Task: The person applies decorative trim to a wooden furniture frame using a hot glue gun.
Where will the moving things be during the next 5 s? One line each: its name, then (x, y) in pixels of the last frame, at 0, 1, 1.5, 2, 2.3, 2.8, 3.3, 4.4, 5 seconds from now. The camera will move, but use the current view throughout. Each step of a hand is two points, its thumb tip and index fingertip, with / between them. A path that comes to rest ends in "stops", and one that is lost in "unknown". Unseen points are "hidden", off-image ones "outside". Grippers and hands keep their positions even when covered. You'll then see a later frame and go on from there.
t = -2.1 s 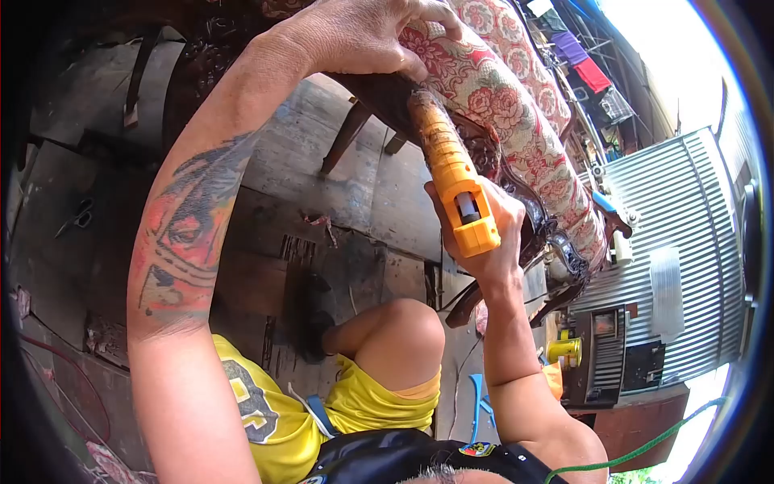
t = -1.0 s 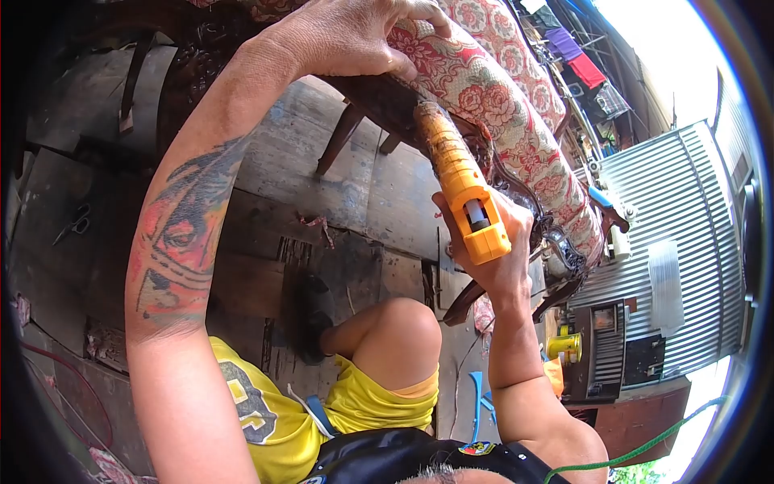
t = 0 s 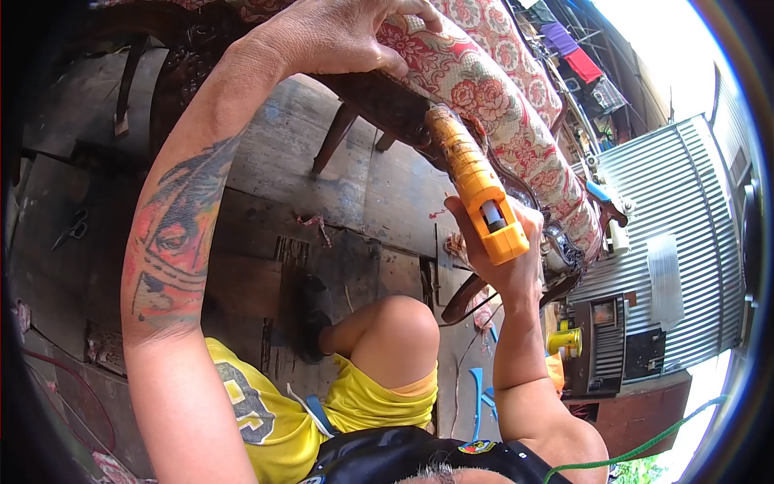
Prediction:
yellow hot glue gun: (476, 184) (502, 198) (569, 328) (453, 406) (434, 418) (406, 417) (451, 417) stops
floral fabric trim cord: (483, 136) (472, 201) (484, 213) (473, 225) (397, 180) (418, 205) (491, 233) (479, 225) (480, 227)
left hand: (400, 62)/(430, 24) (401, 63)/(435, 25) (398, 91)/(436, 79) (405, 120)/(434, 92) (381, 85)/(375, 67) (375, 70)/(392, 45) (370, 80)/(402, 69) (373, 103)/(415, 87) (382, 108)/(418, 89)
right hand: (456, 220)/(458, 200) (460, 224)/(476, 212) (561, 323)/(550, 316) (456, 393)/(449, 402) (427, 413)/(432, 421) (411, 412)/(427, 408) (504, 147)/(516, 126) (458, 101)/(446, 92) (451, 95)/(445, 92)

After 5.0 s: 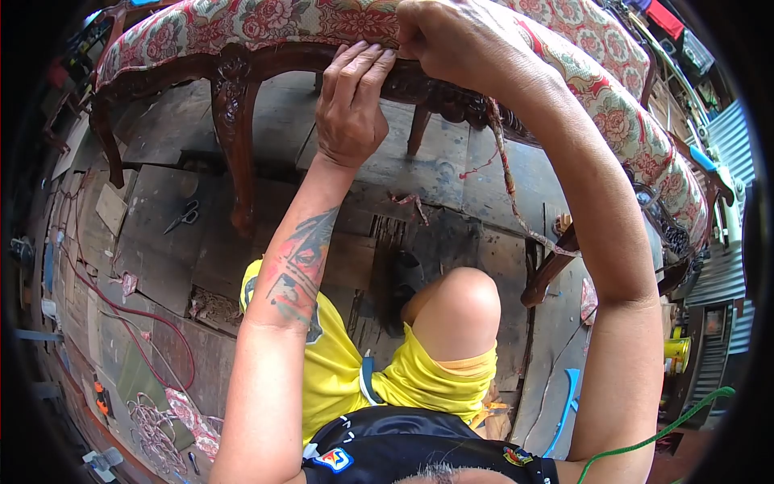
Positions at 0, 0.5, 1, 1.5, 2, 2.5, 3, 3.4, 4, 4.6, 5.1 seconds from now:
left hand: (370, 78)/(393, 51) (372, 79)/(393, 53) (375, 82)/(391, 52) (381, 80)/(389, 52) (400, 83)/(400, 55) (400, 83)/(400, 54) (391, 84)/(378, 62) (371, 80)/(382, 50) (371, 82)/(372, 53) (372, 79)/(377, 49) (389, 80)/(386, 48)
right hand: (421, 44)/(421, 44) (423, 46)/(402, 34) (421, 45)/(409, 34) (424, 46)/(397, 34) (435, 39)/(428, 31) (426, 52)/(406, 40) (428, 56)/(395, 49) (430, 56)/(396, 50) (432, 54)/(397, 51) (437, 56)/(397, 48) (428, 54)/(396, 46)

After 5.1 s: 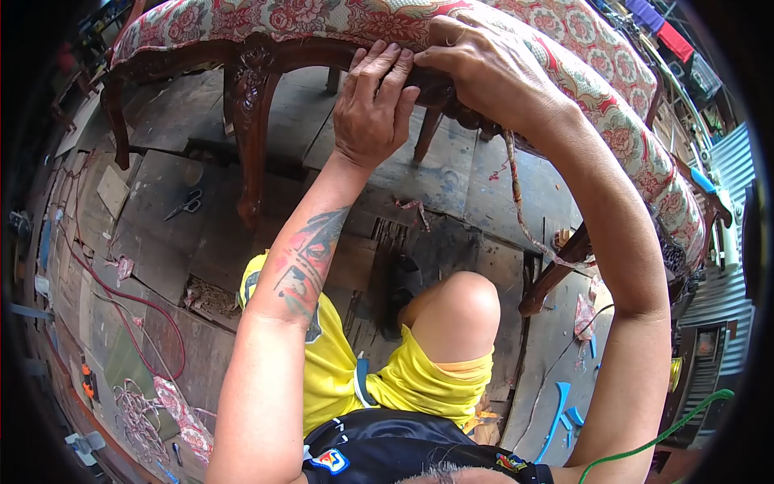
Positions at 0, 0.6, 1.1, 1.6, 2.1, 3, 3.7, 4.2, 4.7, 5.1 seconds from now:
floral fabric trim cord: (516, 191) (515, 189) (518, 190) (517, 192) (514, 174) (517, 189) (516, 168) (513, 153) (517, 164) (516, 162)
left hand: (412, 83)/(411, 53) (419, 90)/(420, 61) (426, 96)/(420, 61) (426, 96)/(415, 60) (421, 94)/(418, 59) (413, 93)/(413, 61) (415, 95)/(411, 62) (411, 96)/(403, 68) (397, 88)/(397, 82) (385, 85)/(394, 68)
right hand: (451, 61)/(421, 51) (455, 53)/(443, 49) (455, 63)/(445, 48) (444, 80)/(436, 61) (422, 114)/(434, 79) (419, 115)/(433, 71) (416, 110)/(431, 70) (412, 114)/(415, 66) (404, 113)/(406, 65) (399, 103)/(401, 66)

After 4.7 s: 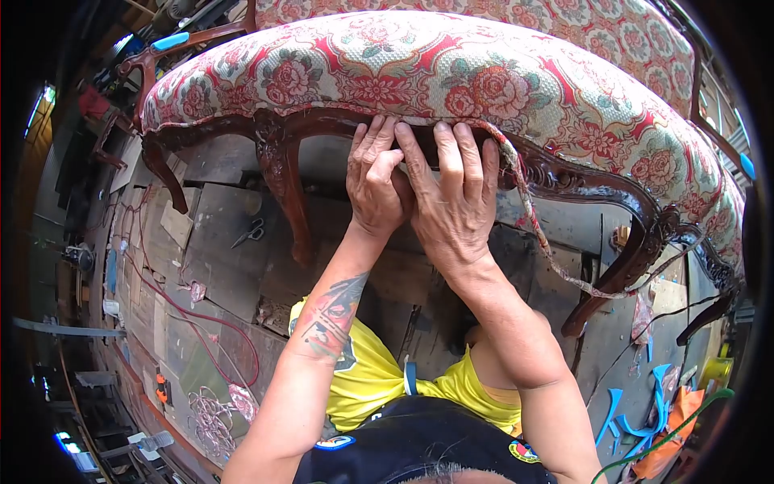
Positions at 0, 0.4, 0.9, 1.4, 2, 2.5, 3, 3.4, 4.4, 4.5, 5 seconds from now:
floral fabric trim cord: (533, 220) (532, 220) (531, 217) (531, 218) (535, 225) (534, 227) (536, 239) (538, 248) (542, 248) stops
left hand: (403, 152)/(398, 151) (389, 153)/(391, 139) (341, 129)/(343, 105) (343, 131)/(349, 107) (410, 164)/(411, 126) (425, 160)/(425, 128) (429, 153)/(425, 127) (427, 150)/(424, 125) (436, 149)/(424, 126) (436, 146)/(423, 124) unknown
right hand: (415, 174)/(404, 130) (408, 168)/(400, 131) (427, 172)/(402, 128) (427, 172)/(402, 128) (415, 173)/(411, 133) (428, 180)/(432, 159) (428, 182)/(428, 146) (426, 185)/(426, 147) (430, 192)/(423, 138) (432, 194)/(427, 137) (436, 196)/(433, 139)

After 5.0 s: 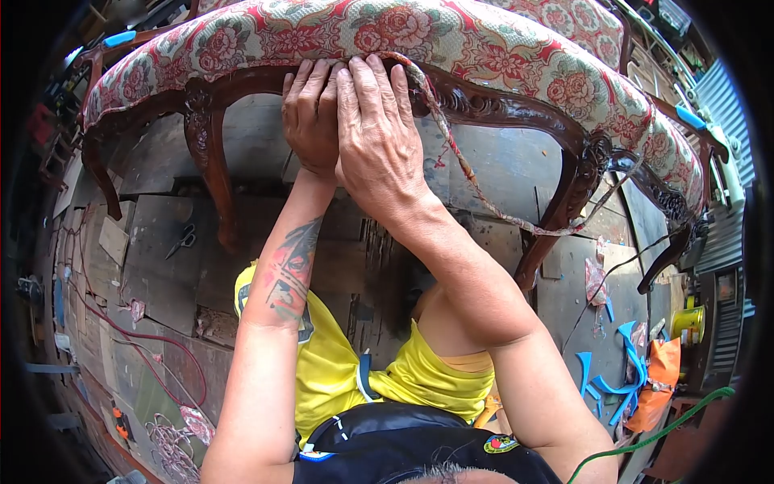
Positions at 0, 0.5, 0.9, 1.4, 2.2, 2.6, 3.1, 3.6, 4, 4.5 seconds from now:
right hand: (351, 131)/(345, 72) (356, 128)/(343, 73) (362, 122)/(349, 71) (360, 116)/(346, 69) (351, 109)/(350, 63) (351, 112)/(349, 65) (358, 113)/(346, 65) (357, 112)/(344, 64) (351, 109)/(343, 63) (350, 106)/(346, 64)

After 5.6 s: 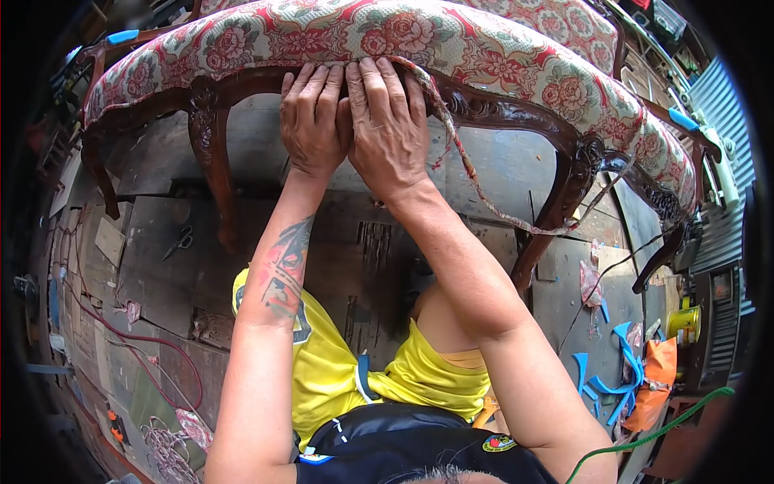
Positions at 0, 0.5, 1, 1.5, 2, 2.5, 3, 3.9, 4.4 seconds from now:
left hand: (346, 94)/(339, 69) (349, 95)/(340, 71) (347, 97)/(340, 68) (349, 96)/(343, 68) (333, 93)/(329, 73) (326, 89)/(328, 67) (333, 87)/(328, 67) (337, 88)/(339, 66) (341, 89)/(336, 67)
right hand: (352, 110)/(356, 66) (352, 109)/(355, 65) (356, 110)/(354, 67) (355, 111)/(357, 91) stops

